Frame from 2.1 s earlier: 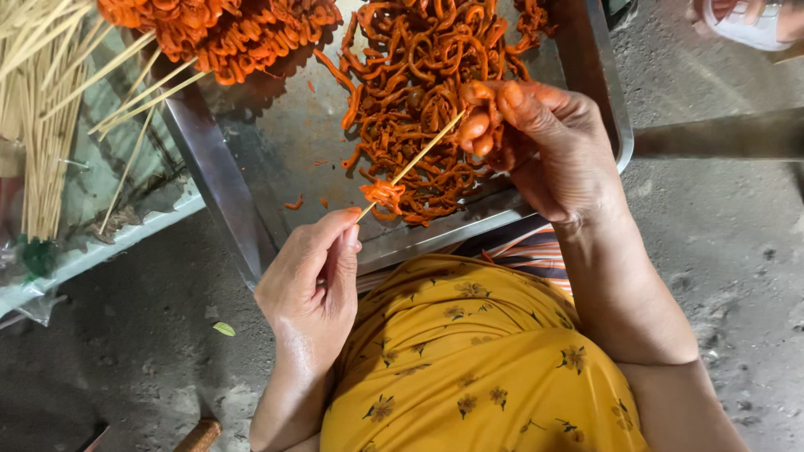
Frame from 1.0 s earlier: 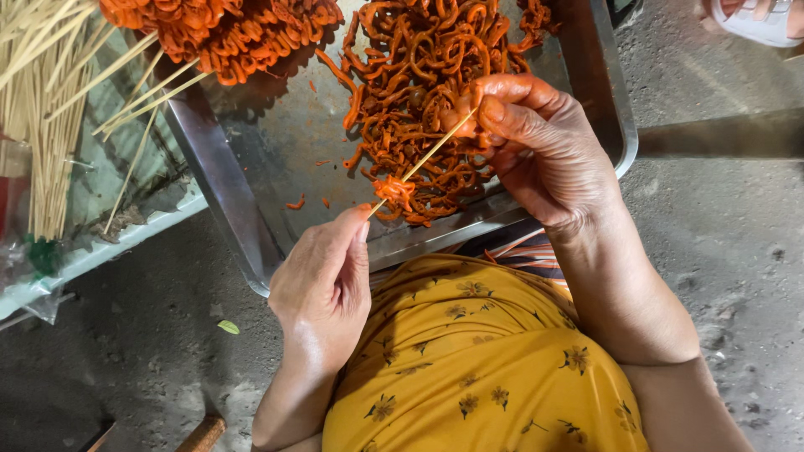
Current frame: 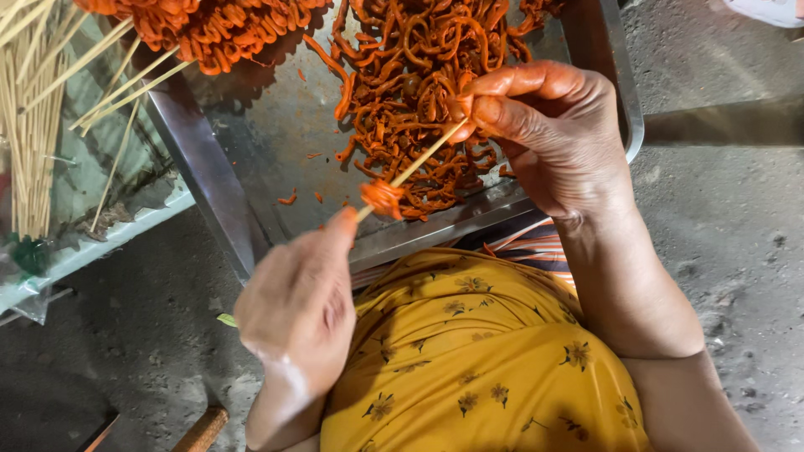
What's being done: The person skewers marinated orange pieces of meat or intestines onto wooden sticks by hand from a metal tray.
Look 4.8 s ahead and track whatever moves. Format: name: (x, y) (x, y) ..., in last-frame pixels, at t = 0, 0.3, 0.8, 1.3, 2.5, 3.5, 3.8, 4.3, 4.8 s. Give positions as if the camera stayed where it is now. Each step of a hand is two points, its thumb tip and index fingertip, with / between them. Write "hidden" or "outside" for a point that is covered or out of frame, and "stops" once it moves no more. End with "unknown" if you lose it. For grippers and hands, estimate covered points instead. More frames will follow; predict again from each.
wooden skewer with orange meat: (412, 168) (407, 163) (411, 153) (414, 144) (405, 155) (414, 164) stops
orange marinated intestine strip: (465, 114) (464, 119) (450, 107) (453, 95) (457, 78) (452, 120) (446, 118) (447, 117) (454, 129)
left hand: (344, 239)/(344, 216) (334, 223)/(336, 206) (348, 215)/(348, 196) (359, 215)/(356, 193) (341, 225)/(348, 197) (349, 223)/(352, 203) (347, 226)/(347, 204) (350, 223)/(348, 204) (353, 222)/(352, 199)
right hand: (491, 109)/(492, 90) (489, 113)/(485, 99) (481, 113)/(495, 50) (499, 84)/(462, 77) (466, 121)/(474, 110) (499, 94)/(484, 85) (496, 106)/(484, 80) (490, 107)/(489, 87) (495, 116)/(496, 91)

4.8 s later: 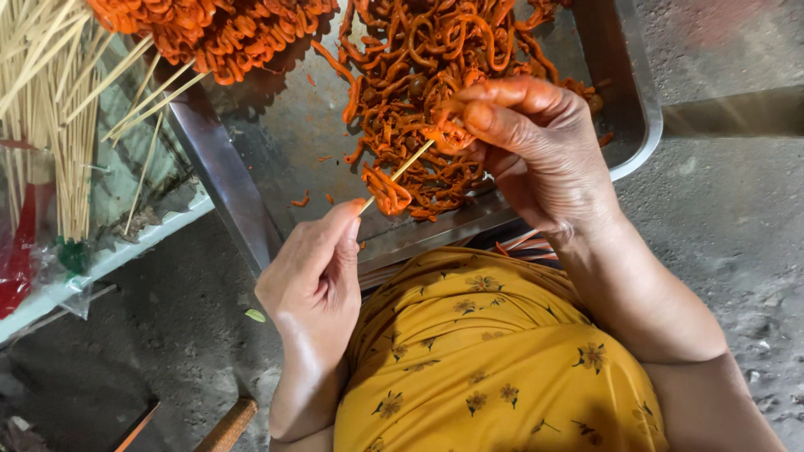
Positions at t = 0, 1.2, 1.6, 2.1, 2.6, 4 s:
wooden skewer with orange meat: (408, 163) (408, 153) (405, 156) (410, 161) (435, 125) (413, 117)
orange marinated intestine strip: (450, 131) (442, 115) (439, 119) (451, 128) (420, 143) (400, 129)
left hand: (353, 225)/(350, 203) (363, 218)/(358, 198) (359, 216)/(353, 200) (359, 216)/(352, 194) (364, 207)/(370, 181) (358, 190)/(343, 177)
right hand: (490, 116)/(491, 91) (492, 94)/(478, 75) (484, 105)/(484, 77) (499, 107)/(502, 93) (454, 134)/(459, 119) (488, 100)/(441, 71)

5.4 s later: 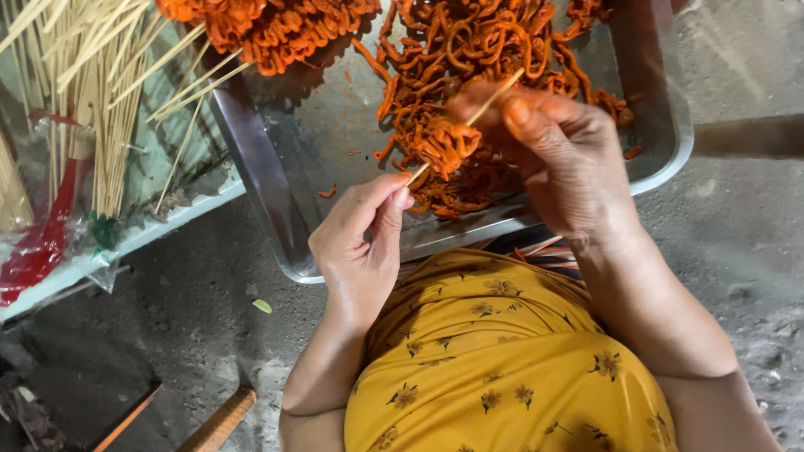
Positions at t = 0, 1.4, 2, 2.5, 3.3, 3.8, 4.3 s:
wooden skewer with orange meat: (462, 129) (340, 127) (331, 126) (334, 128) (343, 132) (340, 133) (334, 138)
orange marinated intestine strip: (456, 138) (333, 148) (324, 147) (325, 151) (335, 152) (331, 154) (327, 159)
long orange marinated intestine strip: hidden (598, 33) (571, 36) (568, 86) (593, 103) (568, 93) (531, 121)
left hand: (402, 191)/(400, 174) (302, 202)/(293, 195) (295, 200)/(287, 197) (293, 201)/(286, 200) (303, 201)/(296, 201) (300, 203)/(293, 200) (294, 206)/(287, 206)
right hand: (524, 116)/(499, 101) (566, 42)/(562, 21) (621, 14)/(605, 0) (610, 54)/(613, 39) (557, 95)/(580, 86) (586, 108)/(592, 76) (567, 120)/(564, 97)

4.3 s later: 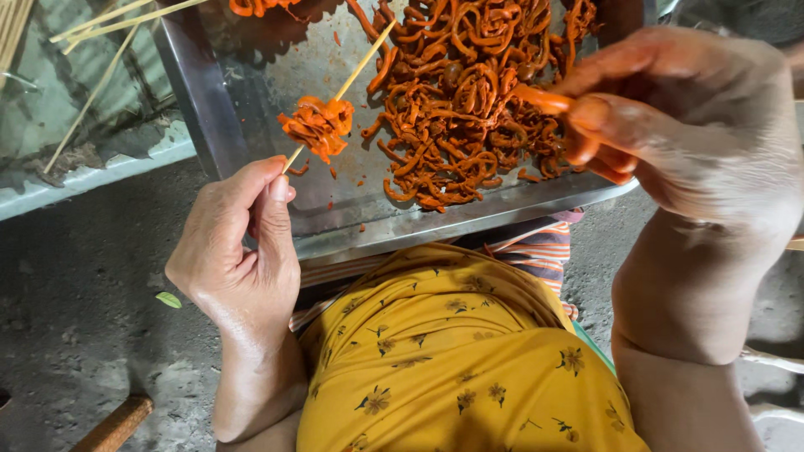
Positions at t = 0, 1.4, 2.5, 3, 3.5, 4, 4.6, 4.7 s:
wooden skewer with orange meat: (338, 97) (343, 95) (348, 96) (355, 96) (376, 113) (442, 132) stops
orange marinated intestine strip: (327, 119) (329, 117) (335, 118) (340, 117) (359, 134) (422, 148) stops
long orange marinated intestine strip: (550, 103) hidden (573, 43) (534, 69) (561, 47) (499, 90) (495, 99) (496, 98)
left hand: (279, 169)/(273, 167) (284, 170)/(274, 158) (291, 171)/(284, 165) (291, 171)/(288, 165) (305, 187)/(302, 170) (367, 195)/(374, 168) stops
right hand: (590, 104)/(582, 85) (515, 67)/(519, 48) (560, 67)/(557, 36) (522, 68)/(533, 63) (584, 73)/(588, 50) (540, 73)/(526, 59) (519, 73)/(503, 56) (522, 74)/(506, 59)

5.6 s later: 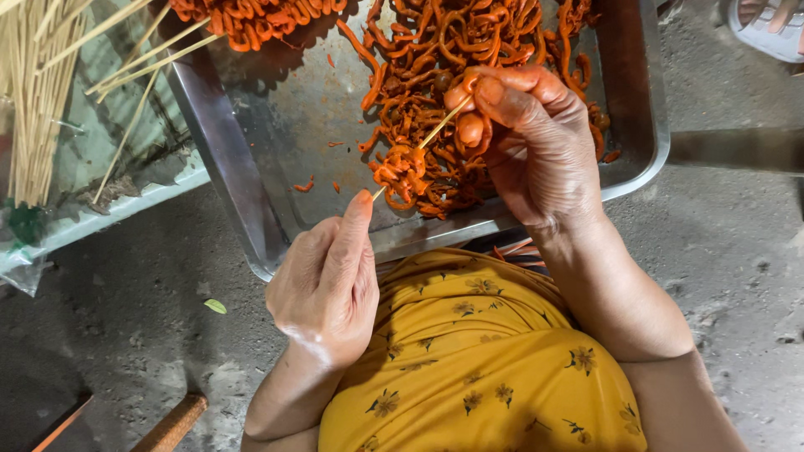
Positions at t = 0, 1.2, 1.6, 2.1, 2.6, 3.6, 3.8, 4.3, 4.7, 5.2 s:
long orange marinated intestine strip: (475, 113) (481, 105) (477, 105) (465, 125) (456, 114) (457, 123) (461, 119) (456, 113) (451, 106) (469, 108)
left hand: (363, 219)/(359, 200) (371, 206)/(367, 190) (369, 211)/(369, 195) (346, 210)/(349, 188) (348, 210)/(351, 194) (345, 212)/(345, 195) (346, 214)/(354, 205) (366, 205)/(359, 189) (370, 200)/(365, 184) (374, 204)/(371, 188)
right hand: (498, 90)/(497, 81) (516, 100)/(522, 90) (514, 89)/(506, 77) (504, 96)/(496, 93) (512, 93)/(489, 80) (497, 99)/(484, 94) (506, 102)/(484, 114) (492, 108)/(469, 93) (508, 95)/(479, 107) (525, 80)/(516, 63)

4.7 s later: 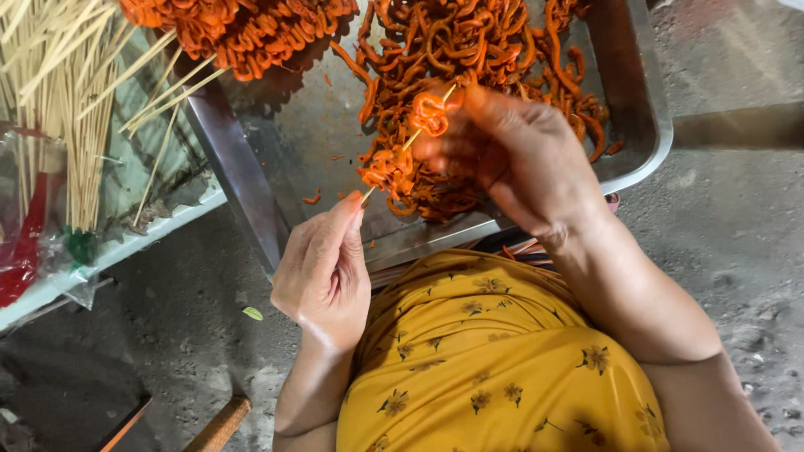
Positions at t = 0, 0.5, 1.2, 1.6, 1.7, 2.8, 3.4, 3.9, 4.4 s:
wooden skewer with orange meat: (408, 143) (417, 150) (408, 148) (412, 150) (411, 149) (410, 148) (409, 152) (427, 147) (424, 141)
long orange marinated intestine strip: (432, 113) (447, 114) (439, 111) (445, 115) (442, 114) (439, 115) (442, 122) (431, 137) (419, 139)
right hand: (487, 97)/(461, 111) (500, 81)/(489, 65) (487, 101)/(477, 79) (495, 104)/(496, 89) (479, 102)/(488, 87) (487, 91)/(484, 77) (477, 109)/(481, 90) (460, 136)/(463, 124) (422, 166)/(418, 123)

